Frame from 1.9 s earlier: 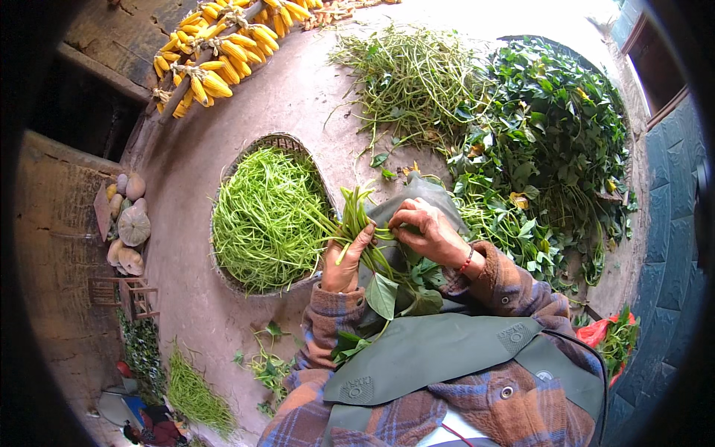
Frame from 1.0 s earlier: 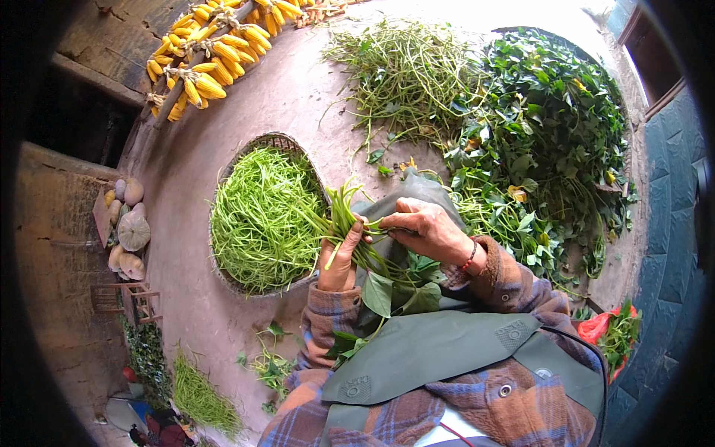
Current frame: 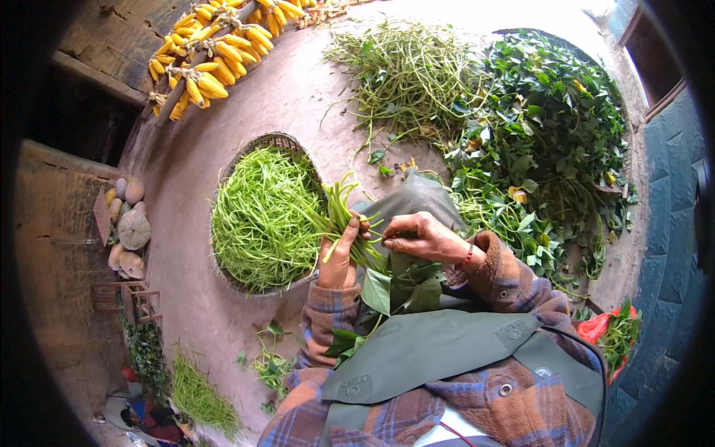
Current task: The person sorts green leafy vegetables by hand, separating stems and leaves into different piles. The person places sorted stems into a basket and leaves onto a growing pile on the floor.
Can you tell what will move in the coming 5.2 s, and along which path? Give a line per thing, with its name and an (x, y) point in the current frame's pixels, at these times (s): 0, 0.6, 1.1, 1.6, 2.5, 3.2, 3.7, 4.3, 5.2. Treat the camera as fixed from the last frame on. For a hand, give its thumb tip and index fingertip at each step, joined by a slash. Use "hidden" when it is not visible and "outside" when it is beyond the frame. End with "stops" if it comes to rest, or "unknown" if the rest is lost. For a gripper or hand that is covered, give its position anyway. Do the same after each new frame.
bunch of green leaf stems: (355, 240) (356, 244) (359, 249) (365, 251) (367, 259) (365, 265) (360, 261) (354, 255) (351, 259)
left hand: (355, 221)/(355, 213) (353, 223)/(353, 216) (362, 227)/(362, 220) (376, 231)/(374, 221) (361, 231)/(368, 225) (349, 234)/(356, 227) (341, 232)/(348, 226) (341, 237)/(346, 229) (329, 230)/(338, 227)
right hand: (390, 244)/(387, 239) (426, 183)/(423, 190) (389, 239)/(391, 232) (403, 240)/(402, 234) (485, 120)/(482, 117) (510, 213)/(506, 216) (595, 136)/(593, 140) (398, 247)/(384, 239) (426, 233)/(420, 225)

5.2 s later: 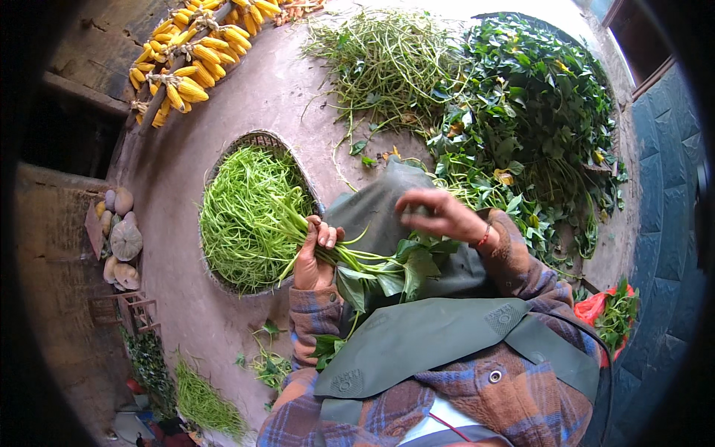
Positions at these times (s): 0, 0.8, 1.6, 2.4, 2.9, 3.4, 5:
bunch of green leaf stems: (333, 251) (326, 249) (319, 246) (326, 248) (313, 239) (299, 231) (303, 237)
left hand: (309, 223)/(318, 220) (303, 223)/(311, 217) (298, 222)/(306, 215) (307, 220)/(318, 218) (283, 219)/(293, 221) (257, 217)/(267, 218) (264, 219)/(273, 220)
right hand: (407, 220)/(401, 213) (421, 204)/(414, 202) (407, 215)/(400, 213) (364, 244)/(360, 239) (361, 278)/(367, 267) (378, 271)/(379, 265) (386, 239)/(391, 232)

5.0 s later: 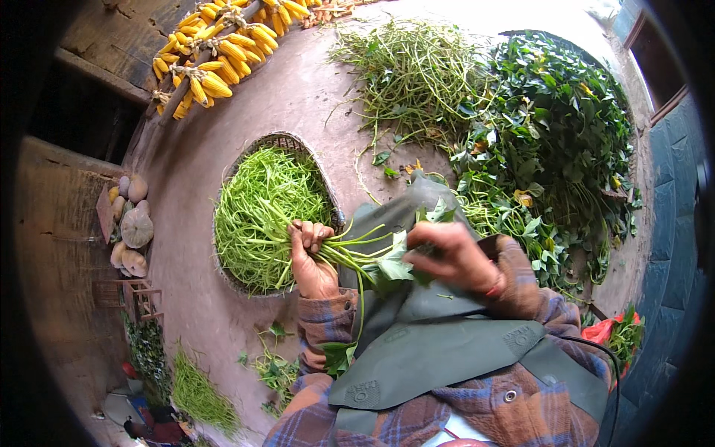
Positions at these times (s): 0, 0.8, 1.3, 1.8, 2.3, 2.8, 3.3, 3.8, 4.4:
left hand: (287, 226)/(297, 228) (290, 227)/(299, 230) (293, 224)/(300, 228) (293, 226)/(301, 228) (290, 228)/(298, 232) (294, 228)/(303, 231) (298, 226)/(305, 230) (308, 226)/(316, 229) (308, 229)/(316, 233)
right hand: (412, 257)/(417, 249) (453, 203)/(447, 206) (426, 257)/(432, 255) (421, 261)/(429, 257) (454, 234)/(450, 224) (437, 243)/(433, 239) (416, 268)/(410, 259) (417, 263)/(412, 258) (444, 239)/(450, 234)

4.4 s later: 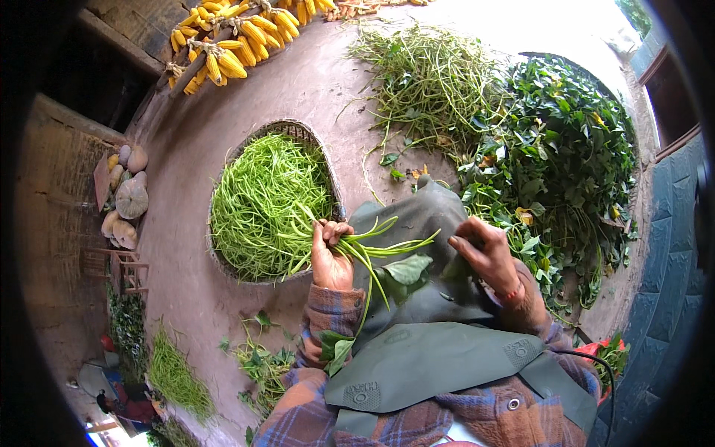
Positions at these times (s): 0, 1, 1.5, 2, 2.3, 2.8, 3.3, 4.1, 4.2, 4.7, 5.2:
bunch of green leaf stems: (344, 242) (359, 237) (356, 239) (368, 241) (353, 232) (320, 212) (314, 218) (282, 236) hidden hidden hidden
handful of dark green leaves: hidden hidden (401, 299) (413, 280) (419, 269) (405, 314) (400, 303) (473, 246) (469, 242) (474, 243) hidden
left hand: (313, 218)/(322, 223) (327, 215)/(335, 219) (324, 214)/(334, 219) (338, 213)/(348, 220) (314, 211)/(327, 220) (287, 196)/(297, 200) (280, 205)/(290, 211) (238, 220)/(249, 216) (226, 210)/(239, 206) (295, 250)/(300, 255) (287, 245)/(293, 247)
right hand: (452, 245)/(458, 241) (406, 258)/(401, 250) (389, 273)/(382, 270) (403, 261)/(397, 251) (421, 238)/(412, 239) (376, 291)/(367, 288) (389, 281)/(386, 293) (492, 223)/(482, 216) (484, 219)/(473, 215) (490, 219)/(478, 218) (606, 165)/(611, 173)

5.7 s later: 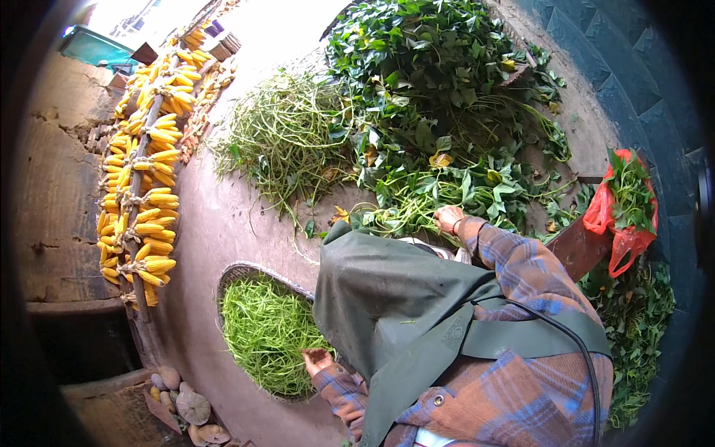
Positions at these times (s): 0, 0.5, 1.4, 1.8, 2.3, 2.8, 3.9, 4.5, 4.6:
long leafy green vine: (422, 208) (419, 209) (440, 181) (426, 156) (443, 163) (451, 70) (350, 270) (353, 296) (345, 301)
left hand: (298, 350)/(302, 347) (303, 351)/(305, 346) (326, 332)/(324, 329) (325, 330)/(324, 326) (321, 327)/(319, 324) (293, 327)/(290, 322) (318, 296)/(316, 289) (297, 281)/(280, 275) (288, 295)/(269, 288)
right hand: (438, 224)/(436, 220) (435, 227)/(435, 226) (447, 209)/(450, 206) (461, 134)/(466, 136) (491, 136)/(483, 128) (539, 90)/(524, 71) (395, 347)/(375, 346) (359, 302)/(342, 299) (349, 282)/(331, 277)

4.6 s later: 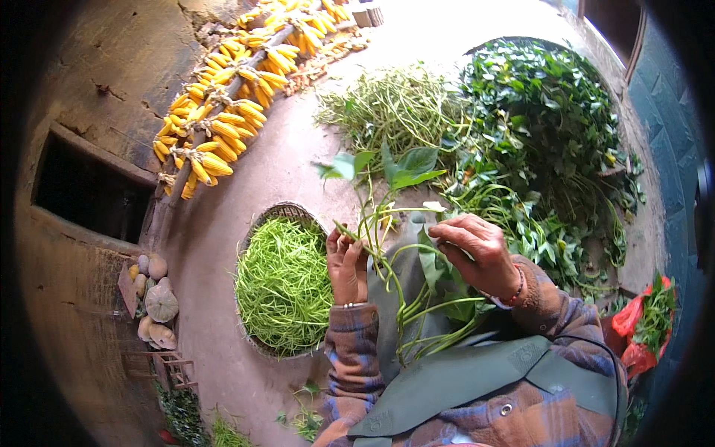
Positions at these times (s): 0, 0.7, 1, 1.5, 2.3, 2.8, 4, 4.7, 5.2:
long leafy green vine: (402, 279) (395, 299) (400, 298) (394, 287) (391, 281) (388, 272) (387, 280) (396, 273) (420, 285)
left hand: (359, 245)/(342, 229) (336, 255)/(322, 248) (338, 259)/(325, 248) (344, 255)/(332, 247) (336, 252)/(338, 245) (333, 248)/(332, 241) (301, 250)/(303, 244) (367, 242)/(371, 235) (363, 244)/(365, 267)
right hand: (442, 255)/(434, 240) (457, 272)/(455, 265) (561, 120)/(553, 114) (414, 280)/(407, 269) (402, 265)/(381, 245) (387, 246)/(381, 235) (546, 120)/(544, 110) (387, 265)/(388, 264) (402, 260)/(412, 259)

